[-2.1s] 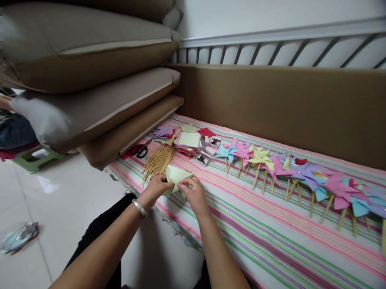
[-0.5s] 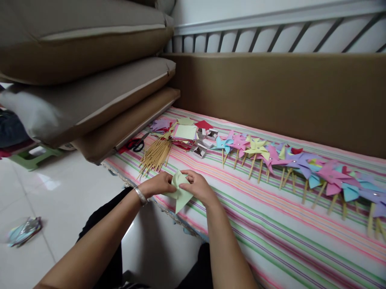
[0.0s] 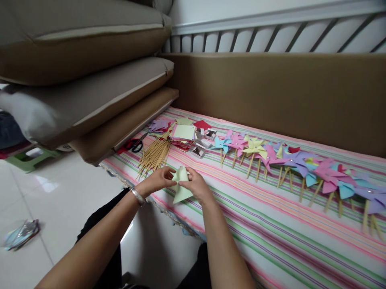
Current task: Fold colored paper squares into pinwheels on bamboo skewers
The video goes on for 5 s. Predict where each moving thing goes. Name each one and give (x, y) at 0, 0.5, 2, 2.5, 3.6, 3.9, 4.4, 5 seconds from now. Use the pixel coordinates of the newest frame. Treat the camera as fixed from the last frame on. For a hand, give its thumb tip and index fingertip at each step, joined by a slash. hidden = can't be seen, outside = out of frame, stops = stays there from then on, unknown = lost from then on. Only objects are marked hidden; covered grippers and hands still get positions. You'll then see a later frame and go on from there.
light green paper pinwheel: (181, 184) (179, 176) (167, 146) (167, 146) (176, 149) (176, 150) (177, 150) (179, 162)
left hand: (176, 183)/(177, 176) (180, 175)/(178, 176) (167, 145)/(168, 144) (167, 144)/(169, 144) (178, 149)/(179, 149) (178, 151)/(181, 150) (179, 151)/(179, 151) (179, 164)/(180, 164)
right hand: (180, 182)/(180, 169) (180, 173)/(184, 165) (182, 154)/(178, 151) (173, 154)/(170, 153) (178, 153)/(178, 155) (180, 154)/(179, 155) (180, 155)/(180, 156) (182, 164)/(181, 148)

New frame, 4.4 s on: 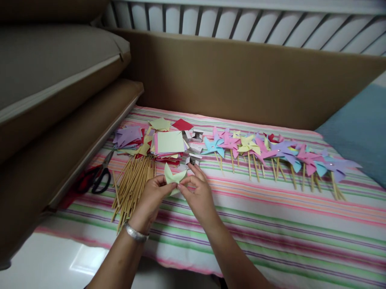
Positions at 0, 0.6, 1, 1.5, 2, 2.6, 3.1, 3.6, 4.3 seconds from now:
light green paper pinwheel: (174, 179) (184, 200) (187, 190) (180, 183) (158, 176) (168, 180) (172, 182) (175, 181) (152, 177)
left hand: (179, 183)/(178, 180) (186, 203)/(186, 203) (183, 184)/(182, 176) (182, 183)/(183, 177) (159, 175)/(161, 170) (173, 181)/(174, 176) (178, 184)/(178, 180) (180, 185)/(180, 179) (154, 178)/(154, 173)
right hand: (180, 184)/(180, 186) (188, 200)/(180, 174) (188, 185)/(195, 161) (182, 182)/(193, 162) (180, 188)/(177, 175) (178, 188)/(176, 190) (180, 186)/(180, 188) (182, 184)/(182, 187) (200, 166)/(196, 166)

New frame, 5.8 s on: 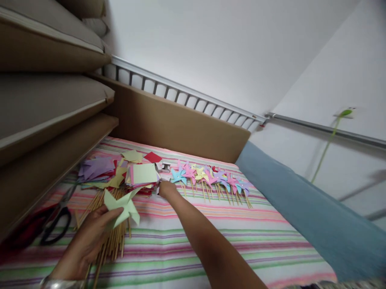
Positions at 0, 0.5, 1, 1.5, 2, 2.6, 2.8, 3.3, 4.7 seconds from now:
light green paper pinwheel: hidden (122, 207) (125, 208) (128, 209) (134, 206) stops

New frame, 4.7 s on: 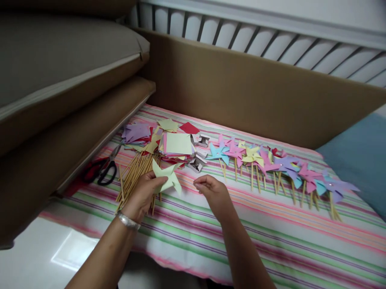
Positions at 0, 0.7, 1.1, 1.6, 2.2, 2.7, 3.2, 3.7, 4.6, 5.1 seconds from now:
light green paper pinwheel: (167, 177) (183, 178) (183, 178) (184, 178) (186, 179) (188, 182) (186, 183) (186, 182) (180, 183) (127, 154)
small metal pin: (195, 185) (188, 184) (187, 184) (187, 185) (189, 185) (191, 187) (191, 188) (190, 187) hidden hidden
left hand: (170, 177)/(169, 172) (190, 181)/(189, 173) (189, 181)/(189, 174) (189, 182)/(189, 174) (190, 183)/(191, 175) (192, 187)/(192, 178) (192, 189)/(192, 180) (192, 187)/(192, 180) (186, 183)/(185, 177) (132, 158)/(129, 154)
right hand: (197, 183)/(195, 183) (191, 184)/(189, 184) (191, 184)/(188, 185) (190, 186)/(188, 187) (191, 185)/(191, 186) (191, 187)/(193, 187) (191, 188)/(194, 188) (191, 187)/(193, 187) (191, 186)/(192, 182) (184, 185)/(181, 184)

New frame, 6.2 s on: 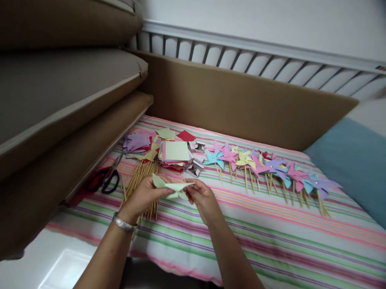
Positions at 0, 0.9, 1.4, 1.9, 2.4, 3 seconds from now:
light green paper pinwheel: (171, 189) (198, 192) (196, 192) stops
left hand: (174, 189)/(173, 185) (192, 186)/(198, 185) (191, 186)/(196, 185) (191, 185)/(194, 186) (189, 185)/(194, 186) (191, 186)/(191, 187)
right hand: (187, 187)/(185, 181) (196, 185)/(195, 182) (195, 184)/(194, 183) (195, 184)/(193, 184) stops

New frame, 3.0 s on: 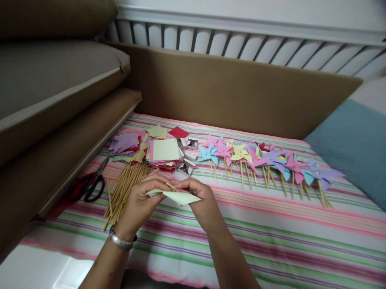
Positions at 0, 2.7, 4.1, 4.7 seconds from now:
light green paper pinwheel: (177, 197) (163, 176) (321, 174) (322, 176)
bamboo skewer: (175, 189) (182, 186) (316, 191) (323, 194)
left hand: (172, 192)/(173, 193) (158, 188)/(147, 166) unknown
right hand: (175, 190)/(174, 190) (189, 193)/(188, 190) (322, 198)/(323, 197) (338, 210)/(338, 208)

